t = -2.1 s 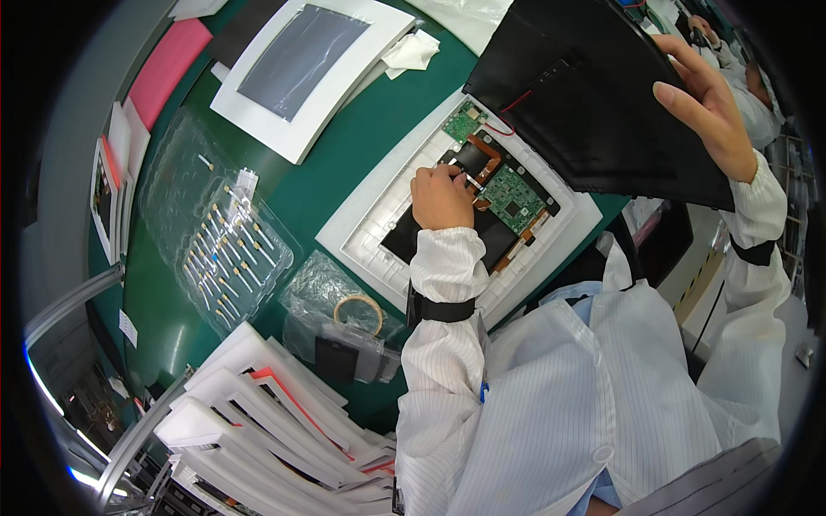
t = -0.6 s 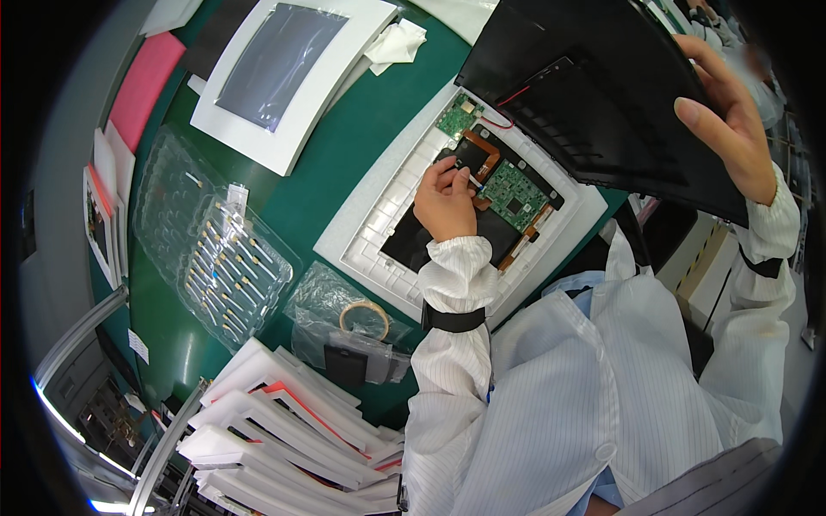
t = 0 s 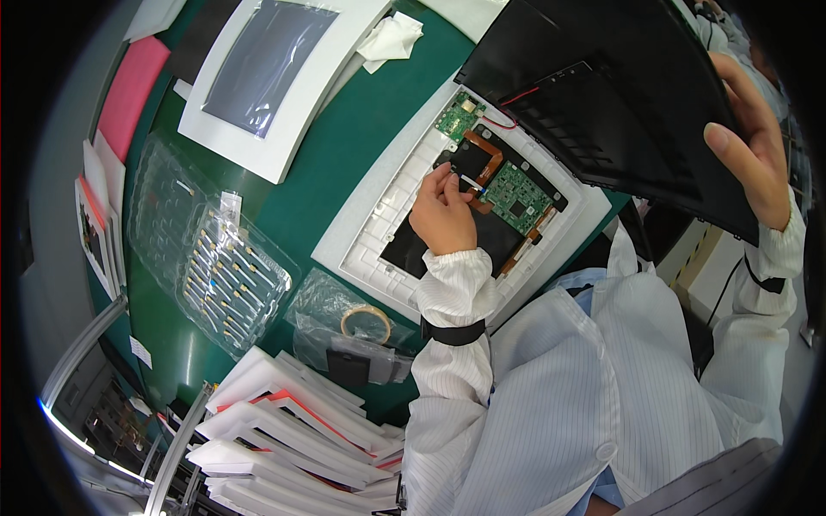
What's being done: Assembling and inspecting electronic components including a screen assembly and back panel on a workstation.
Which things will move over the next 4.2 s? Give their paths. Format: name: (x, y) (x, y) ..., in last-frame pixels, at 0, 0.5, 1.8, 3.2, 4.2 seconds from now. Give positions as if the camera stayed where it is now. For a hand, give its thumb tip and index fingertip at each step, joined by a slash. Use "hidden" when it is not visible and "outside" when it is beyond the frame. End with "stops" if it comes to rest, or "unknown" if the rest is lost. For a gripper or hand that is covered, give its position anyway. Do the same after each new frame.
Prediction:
black back cover: (600, 106) (599, 106) (608, 106) (473, 210) (468, 210)
left hand: (452, 179)/(447, 168) (453, 179)/(450, 174) (426, 240)/(408, 229) (355, 211)/(342, 201) (380, 171)/(363, 188)
right hand: (713, 132)/(693, 64) (713, 130)/(695, 61) (716, 119)/(699, 58) (473, 287)/(474, 262) (516, 243)/(529, 230)

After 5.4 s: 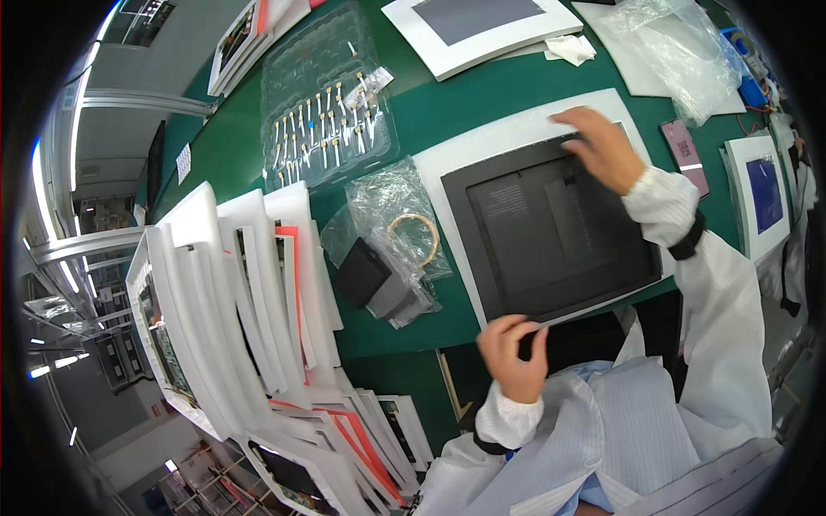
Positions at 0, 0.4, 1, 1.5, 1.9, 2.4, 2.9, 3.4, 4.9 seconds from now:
black back cover: (552, 230) (557, 211) (566, 224) (565, 220) (588, 218) (365, 285) (377, 285) (382, 275) (365, 276)
white screen assembly with circuit boards: (552, 232) (554, 204) (559, 223) (554, 216) (550, 227) stops
left hand: (563, 335)/(551, 324) (515, 303)/(470, 281) (507, 310)/(467, 287) (504, 300)/(467, 279) (511, 302)/(484, 288) (469, 322)/(445, 310) (462, 336)/(438, 323) (460, 342)/(432, 331) (459, 347)/(441, 344)
right hand: (571, 149)/(553, 123) (651, 178)/(656, 155) (639, 210)/(646, 201) (649, 199)/(657, 192) (665, 191)/(659, 167) (625, 279)/(621, 255) (618, 301)/(624, 289) stops

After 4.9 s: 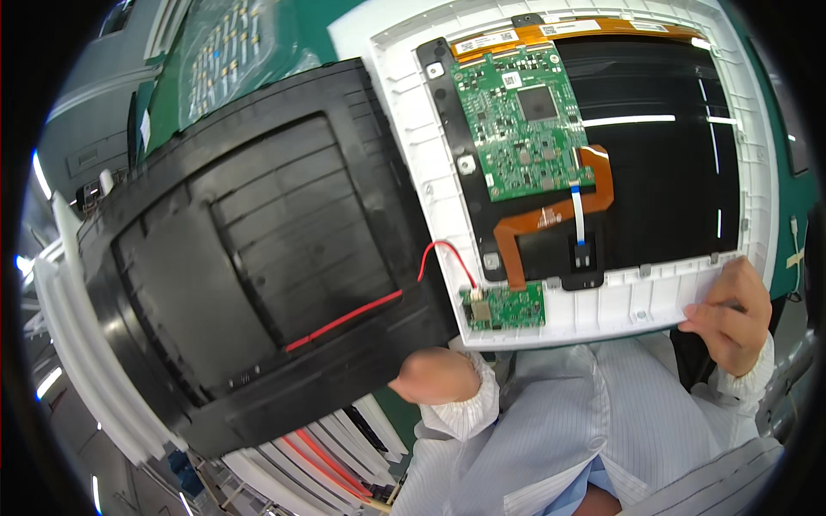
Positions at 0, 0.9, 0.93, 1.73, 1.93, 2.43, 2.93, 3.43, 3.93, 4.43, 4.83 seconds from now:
black back cover: (265, 252) (611, 58) (673, 147) (642, 158) (605, 112) (615, 159) (629, 153) stops
white foam sheet: (561, 161) (561, 161) (561, 161) (561, 161) (561, 161) (599, 141) (610, 134) stops
dark gray battery pack: hidden hidden hidden hidden hidden hidden hidden (750, 296) hidden hidden (328, 378)
left hand: (406, 364)/(390, 346) (472, 319)/(467, 321) (480, 319)/(479, 323) (548, 314)/(559, 312) (535, 314)/(493, 286) (495, 306)/(438, 262) (333, 402)/(214, 396) (552, 56)/(516, 6) (542, 73)/(499, 9) (568, 388)/(491, 387) (390, 280)/(284, 242)

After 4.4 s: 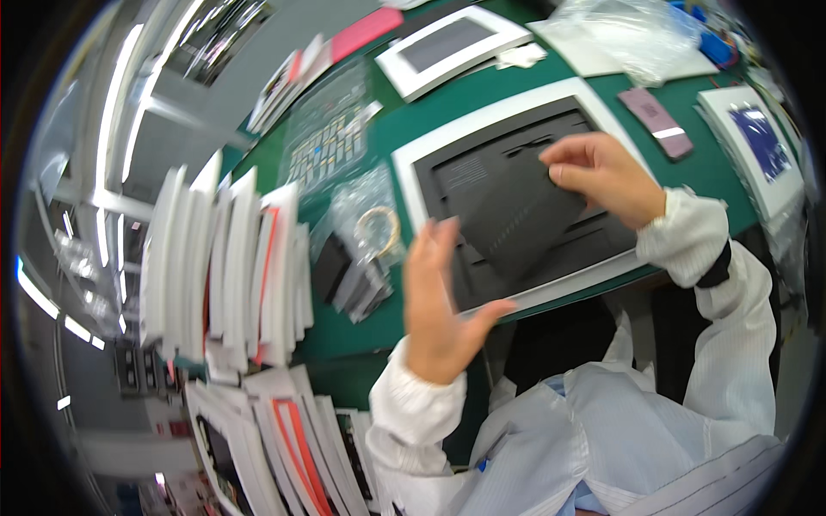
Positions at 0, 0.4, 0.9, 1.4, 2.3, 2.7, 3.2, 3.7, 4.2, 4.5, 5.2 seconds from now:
dark gray battery pack: (519, 217) (391, 238) (344, 248) (336, 261) (342, 255) (347, 248) (334, 251) (444, 199) (667, 167) (660, 153) (666, 154)
dark gray battery pack: hidden hidden hidden (375, 257) (386, 253) (389, 256) (386, 252) (389, 251) stops
small clear plastic bag: hidden hidden hidden (377, 259) (389, 253) (392, 256) (389, 255) (392, 253) stops
left hand: (509, 301)/(447, 226) (412, 267)/(369, 224) (381, 287)/(342, 250) (357, 284)/(331, 262) (353, 274)/(325, 259) (359, 267)/(330, 249) (346, 265)/(320, 253) (490, 264)/(403, 213) (655, 172)/(652, 177) (658, 164)/(645, 161) (668, 172)/(644, 151)
right hand: (556, 174)/(544, 167) (455, 210)/(451, 196) (392, 279)/(403, 271) (384, 244)/(385, 253) (392, 255)/(407, 255) (414, 244)/(417, 230) (395, 251)/(408, 249) (470, 224)/(461, 207) (686, 199)/(688, 202) (694, 199)/(689, 200) (686, 197)/(685, 202)

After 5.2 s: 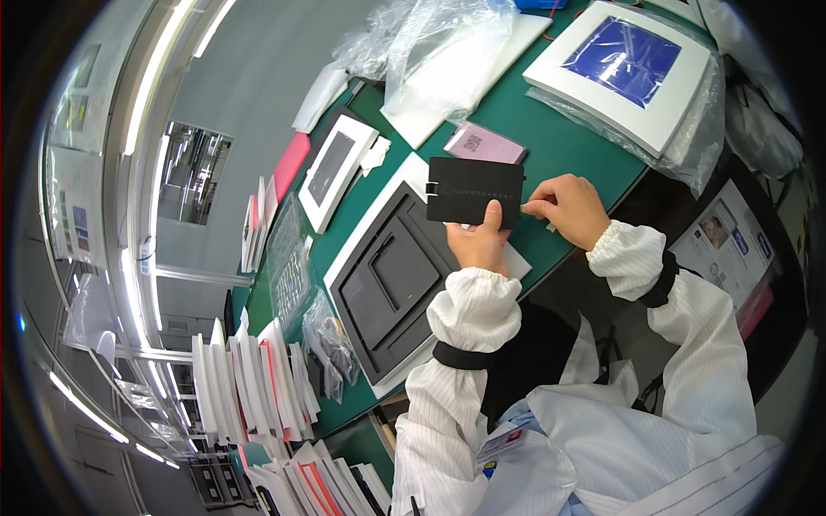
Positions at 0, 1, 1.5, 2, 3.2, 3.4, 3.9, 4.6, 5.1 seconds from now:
dark gray battery pack: (336, 346) (336, 346) (336, 346) (336, 346) (336, 346) (336, 346) (336, 346) (299, 325) (297, 332)
small clear plastic bag: (337, 346) (337, 346) (337, 346) (337, 346) (337, 346) (337, 346) (337, 346) (290, 331) (270, 347)
pink smartphone: (487, 144) (487, 144) (487, 144) (477, 143) (520, 125) stops
left hand: (495, 201)/(471, 194) (488, 204)/(481, 200) (493, 202)/(467, 192) (504, 208)/(481, 205) (310, 385)/(294, 371) (331, 372)/(305, 346) (332, 368)/(307, 348) (284, 356)/(298, 333) (298, 340)/(304, 327)
right hand: (530, 209)/(538, 211) (530, 209)/(535, 210) (527, 206)/(534, 205) (480, 167)/(482, 122) (436, 211)/(421, 192) (405, 275)/(395, 258) (347, 336)/(346, 321) (298, 308)/(305, 312) (264, 318)/(268, 315)

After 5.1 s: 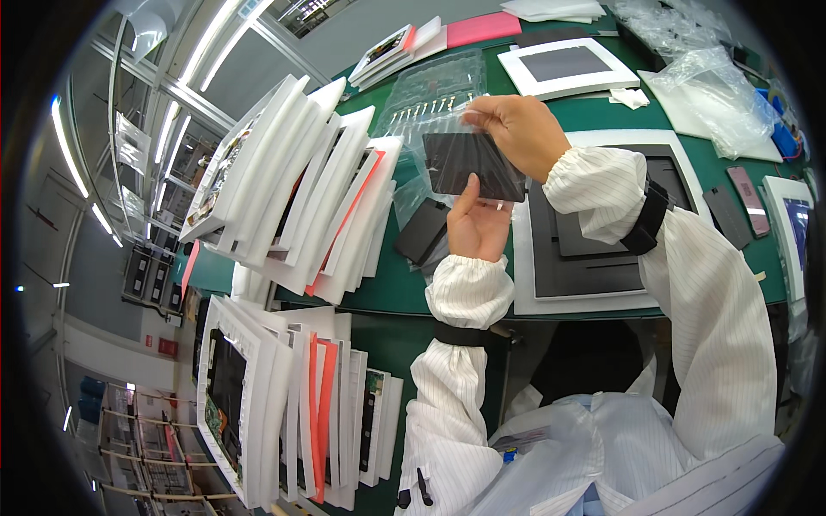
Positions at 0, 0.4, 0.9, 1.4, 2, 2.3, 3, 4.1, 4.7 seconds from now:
dark gray battery pack: (472, 168) (468, 170) (444, 220) (351, 224) (424, 177) (596, 172) (637, 198) (626, 216) (631, 217)
small clear plastic bag: (467, 155) (428, 143) (437, 119) (466, 175) (534, 190) stops
left hand: (465, 178)/(478, 170) (461, 180)/(472, 173) (418, 219)/(418, 206) (323, 235)/(291, 239) (394, 172)/(358, 164) (576, 156)/(549, 126) (615, 198)/(604, 157) (614, 207)/(606, 182) (620, 214)/(614, 185)
right hand: (474, 116)/(471, 119) (445, 110)/(443, 111) (495, 67)/(491, 66) (463, 170)/(478, 147) (463, 152)/(462, 145) (599, 175)/(583, 110) (647, 203)/(636, 161) (623, 178)/(624, 144) (627, 186)/(628, 150)

